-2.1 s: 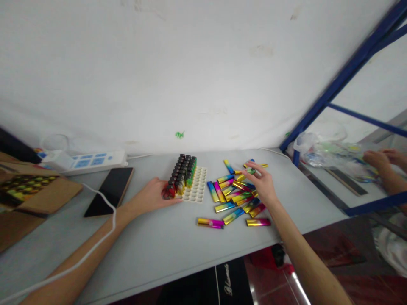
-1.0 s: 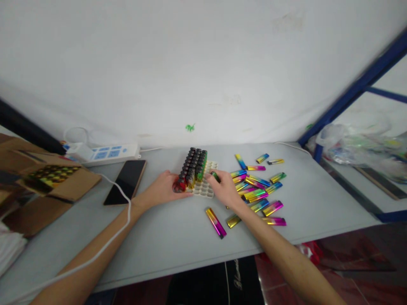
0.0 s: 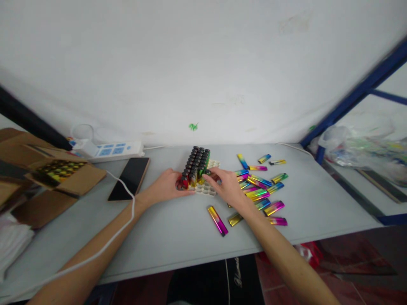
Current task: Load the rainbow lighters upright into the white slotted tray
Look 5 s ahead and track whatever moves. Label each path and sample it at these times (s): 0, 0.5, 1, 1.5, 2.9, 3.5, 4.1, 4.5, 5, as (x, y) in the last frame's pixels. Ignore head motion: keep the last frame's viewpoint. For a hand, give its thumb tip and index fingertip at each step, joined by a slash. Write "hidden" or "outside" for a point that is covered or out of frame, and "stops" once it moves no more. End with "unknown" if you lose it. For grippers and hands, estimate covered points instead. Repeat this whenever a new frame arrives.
blue-gold lighter: (243, 161) (243, 161) (241, 159) (240, 158) (231, 164) (219, 150) (212, 156) stops
blue-gold lighter: (237, 219) (237, 219) (237, 219) (237, 219) (237, 219) (237, 219) (237, 219) (237, 219) (236, 210)
right hand: (203, 176)/(206, 177) (199, 182)/(205, 183) (230, 160)/(231, 165) (242, 161)/(240, 156) (221, 159)/(227, 170) (214, 146)/(219, 155) (211, 157)/(213, 160) (229, 175)/(228, 170) (243, 213)/(239, 208)

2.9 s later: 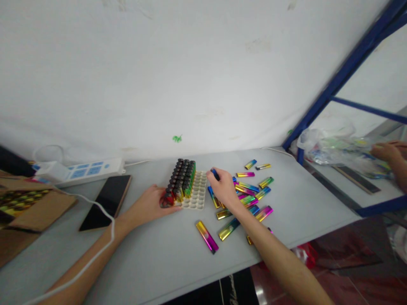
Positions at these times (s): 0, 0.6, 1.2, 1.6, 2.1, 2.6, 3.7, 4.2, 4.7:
blue-gold lighter: (216, 175) (204, 162) (199, 168) stops
blue-gold lighter: (229, 229) (229, 229) (229, 229) (229, 229) (226, 223) (230, 181) (214, 171) (202, 169) (199, 170)
right hand: (205, 170)/(213, 181) (199, 157)/(205, 166) (198, 169)/(200, 171) (216, 186)/(215, 180) (233, 225)/(229, 220) (228, 177)/(226, 176) (206, 168)/(208, 179) (200, 167)/(205, 174) (198, 172)/(200, 171)

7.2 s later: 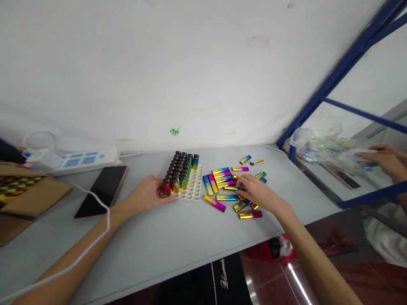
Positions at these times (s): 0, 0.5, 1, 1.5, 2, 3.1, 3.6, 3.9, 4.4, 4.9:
green-gold lighter: (235, 188) (228, 178) (210, 174) (210, 166) (227, 184) hidden hidden hidden hidden hidden
blue-gold lighter: (208, 185) (208, 185) (208, 185) (208, 185) (208, 185) (206, 187) (209, 168) (209, 162) (208, 170) (202, 165)
right hand: (238, 191)/(236, 189) (232, 176)/(231, 171) (209, 168)/(204, 168) (205, 159)/(202, 161) (227, 186)/(223, 183) (205, 192)/(209, 186) (204, 170)/(208, 169) (202, 160)/(204, 163) (205, 161)/(210, 176) (201, 159)/(197, 167)

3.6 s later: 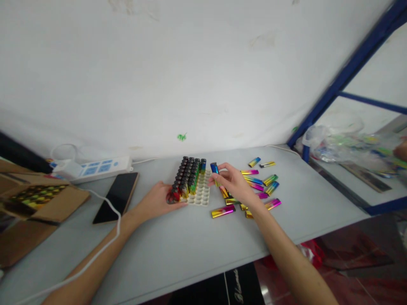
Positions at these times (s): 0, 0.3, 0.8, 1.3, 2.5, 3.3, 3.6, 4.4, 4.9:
blue-gold lighter: (216, 175) (216, 169) (216, 176) (209, 171) (202, 170) stops
blue-gold lighter: (254, 180) (254, 180) (254, 180) (254, 180) (254, 180) (252, 176) (241, 166) (215, 174) (211, 173)
right hand: (211, 175)/(215, 174) (209, 165)/(212, 168) (213, 165)/(218, 181) (208, 164)/(204, 172) (203, 177)/(202, 176) (251, 179)/(253, 178) (239, 163)/(241, 163) (204, 170)/(212, 186) (203, 172)/(205, 181)

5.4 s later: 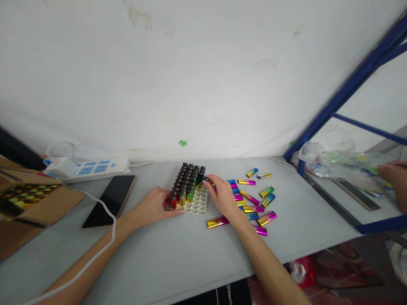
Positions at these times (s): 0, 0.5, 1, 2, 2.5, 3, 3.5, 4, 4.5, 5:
blue-gold lighter: hidden hidden hidden (224, 181) (223, 174) (216, 185) (213, 182) (204, 183) (200, 184) (199, 184)
right hand: (204, 181)/(201, 179) (200, 182)/(200, 179) (207, 186)/(209, 187) (229, 183)/(229, 181) (225, 165)/(221, 167) (207, 181)/(213, 193) (206, 180)/(208, 187) (204, 183)/(203, 184) (198, 187)/(203, 189) (251, 166)/(256, 164)

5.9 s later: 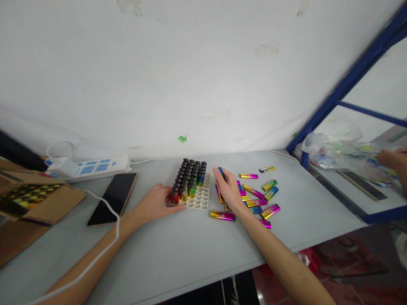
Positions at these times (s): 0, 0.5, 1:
blue-gold lighter: (222, 174) (221, 179) (209, 184)
right hand: (213, 166)/(217, 181) (213, 175)/(219, 187) (203, 180)/(211, 189)

